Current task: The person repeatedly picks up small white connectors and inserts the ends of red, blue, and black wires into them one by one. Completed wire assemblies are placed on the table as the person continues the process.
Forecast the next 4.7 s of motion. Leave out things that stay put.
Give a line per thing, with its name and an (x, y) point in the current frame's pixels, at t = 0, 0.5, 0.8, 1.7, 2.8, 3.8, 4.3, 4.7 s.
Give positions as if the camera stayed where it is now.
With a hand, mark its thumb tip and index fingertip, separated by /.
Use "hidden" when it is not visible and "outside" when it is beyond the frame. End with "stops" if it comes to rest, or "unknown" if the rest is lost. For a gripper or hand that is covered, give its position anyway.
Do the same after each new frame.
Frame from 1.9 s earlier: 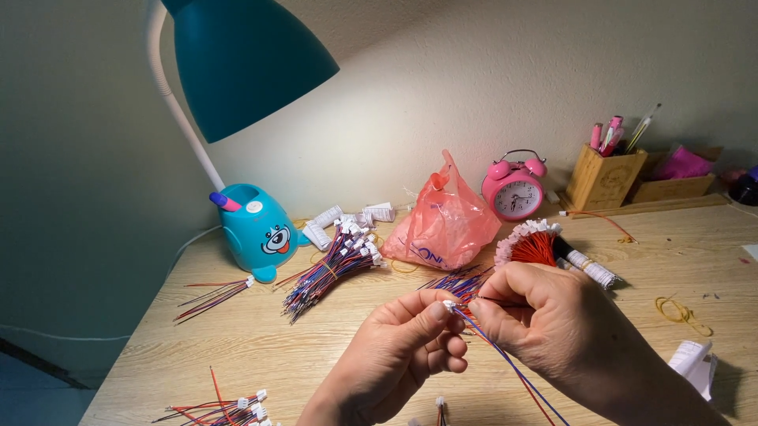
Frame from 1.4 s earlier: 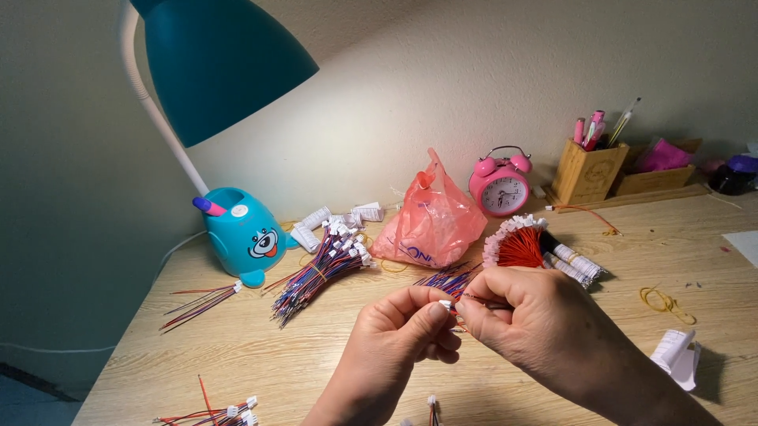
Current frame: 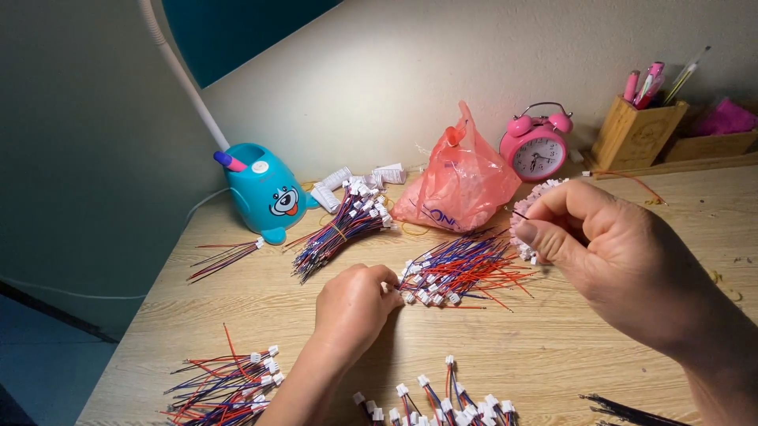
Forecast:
white connector with red and blue wires: (388, 286) (376, 225) (421, 240) (447, 262) (451, 265) stops
thin black wire: (522, 217) (497, 238) (490, 239) (470, 261) (495, 267) stops
left hand: (400, 299)/(394, 289) (369, 234)/(373, 227) (417, 244)/(422, 226) (444, 265)/(448, 248) (446, 269)/(452, 251) (447, 272)/(453, 260) stops
right hand: (520, 230)/(525, 238) (504, 247)/(504, 251) (500, 253)/(497, 246) (484, 263)/(491, 272) (488, 266)/(495, 274) (483, 267)/(490, 278) (482, 270)/(488, 279) (479, 272)/(487, 278)

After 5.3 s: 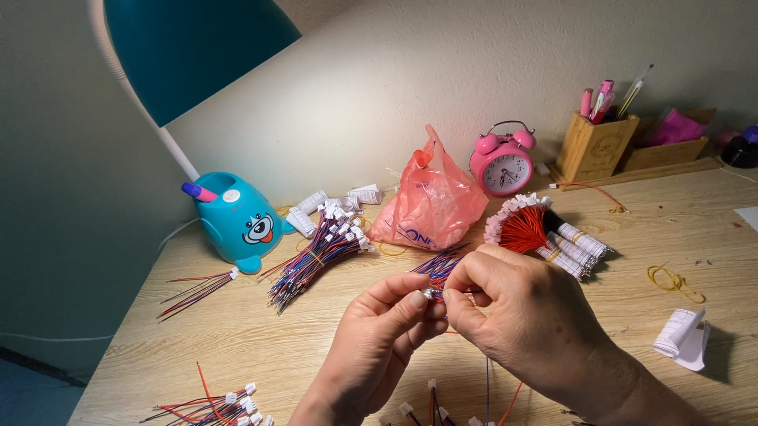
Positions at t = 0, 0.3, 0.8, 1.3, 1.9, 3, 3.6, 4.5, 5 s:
white connector with red and blue wires: (429, 293) (428, 291) (429, 294) (427, 291) (378, 286) (441, 378) (414, 282) (403, 266) (409, 272)
thin black wire: (448, 292) (445, 290) (437, 292) (433, 293) hidden (497, 369) hidden hidden hidden
thin black wire: hidden hidden hidden hidden hidden hidden (606, 403) (420, 263) (420, 269)
left hand: (423, 297)/(427, 284) (422, 296)/(425, 283) (426, 297)/(429, 285) (422, 293)/(424, 283) (367, 292)/(371, 275) (463, 355)/(473, 350) (409, 284)/(416, 277) (397, 267)/(399, 266) (403, 274)/(403, 273)
right hand: (454, 291)/(462, 300) (454, 287)/(460, 299) (443, 292)/(450, 304) (439, 291)/(444, 302) outside (530, 394)/(517, 383) (615, 408)/(624, 416) (429, 269)/(433, 278) (425, 276)/(428, 282)

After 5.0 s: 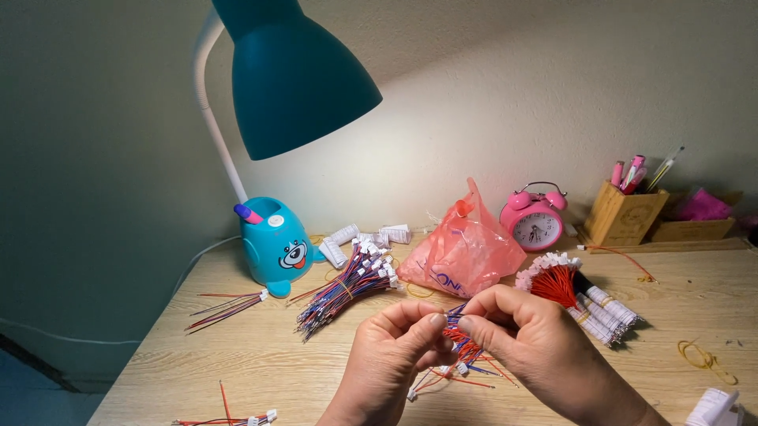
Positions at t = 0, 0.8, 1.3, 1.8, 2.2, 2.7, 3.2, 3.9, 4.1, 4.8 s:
white connector with red and blue wires: (447, 317) (441, 322) (443, 321) (445, 320) (447, 322) (455, 326) (459, 328) (437, 333) outside hidden
white connector with red and blue wires: (412, 394) (412, 394) (412, 394) (412, 394) (412, 394) (412, 394) (412, 394) (412, 394) (412, 394) (405, 372)
thin black wire: (457, 316) (463, 317) (466, 318) (467, 316) (468, 322) (477, 317) (479, 324) (494, 347) hidden hidden
thin black wire: hidden hidden hidden hidden hidden hidden hidden (493, 306) (541, 276) (482, 320)
left hand: (442, 319)/(440, 318) (439, 324)/(447, 310) (438, 325)/(444, 311) (438, 325)/(445, 309) (441, 326)/(447, 311) (448, 329)/(454, 312) (453, 330)/(458, 321) (434, 340)/(441, 328) outside (409, 378)/(407, 371)
right hand: (462, 323)/(464, 329) (468, 326)/(474, 332) (469, 328)/(472, 333) (470, 325)/(473, 330) (473, 331)/(473, 335) (481, 332)/(485, 342) (477, 333)/(481, 344) (505, 311)/(502, 313) (542, 296)/(542, 285) (488, 326)/(490, 328)

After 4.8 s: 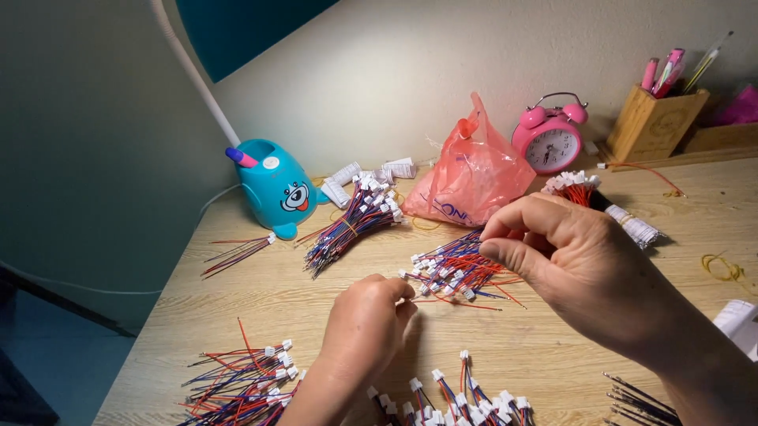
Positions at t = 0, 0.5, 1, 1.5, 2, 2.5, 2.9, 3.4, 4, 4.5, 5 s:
white connector with red and blue wires: (409, 301) (445, 249) (457, 263) (455, 260) (453, 262) (456, 259) (457, 260) (461, 263) (438, 262) hidden hidden
thin black wire: (480, 241) (475, 245) (479, 257) (475, 260) (475, 258) (476, 256) (477, 259) (475, 259) (463, 270) hidden hidden
left hand: (413, 306)/(411, 300) (442, 254)/(451, 235) (455, 263)/(449, 252) (450, 264)/(447, 255) (450, 266)/(448, 257) (453, 260)/(457, 252) (451, 258)/(459, 253) (457, 261)/(464, 254) (429, 262)/(434, 256) outside (412, 289)/(411, 264)
right hand: (486, 247)/(488, 250) (487, 250)/(489, 253) (489, 259)/(497, 263) (493, 259)/(496, 265) (489, 260)/(494, 263) (485, 258)/(486, 259) (486, 252)/(493, 260) (470, 255)/(487, 265) (479, 278)/(479, 278) (563, 346)/(566, 333) (624, 409)/(632, 403)

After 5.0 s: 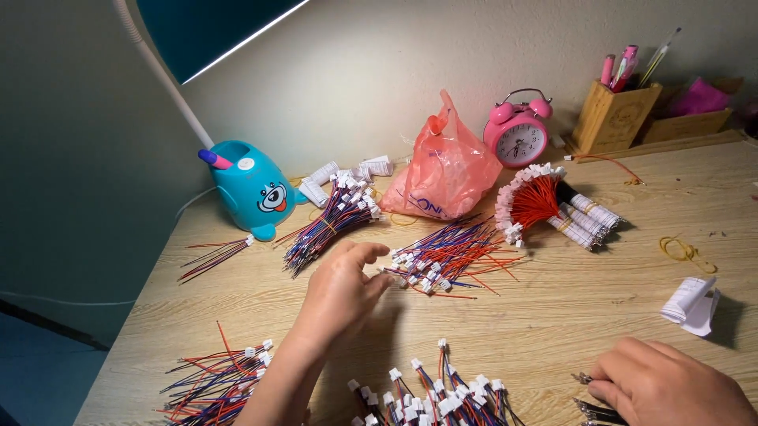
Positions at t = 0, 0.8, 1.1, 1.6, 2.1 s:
white connector with red and blue wires: (386, 271) (383, 229) (408, 203) (435, 217) (433, 234)
small bunch of black wires: (585, 379) (499, 220) (448, 214) (454, 218) (482, 197)
left hand: (391, 281)/(390, 257) (378, 241)/(378, 235) (408, 208)/(422, 206) (429, 217)/(431, 230) (432, 236)/(442, 222)
right hand: (596, 387)/(603, 381) (505, 233)/(496, 234) (455, 223)/(447, 229) (460, 223)/(448, 232) (471, 215)/(471, 223)

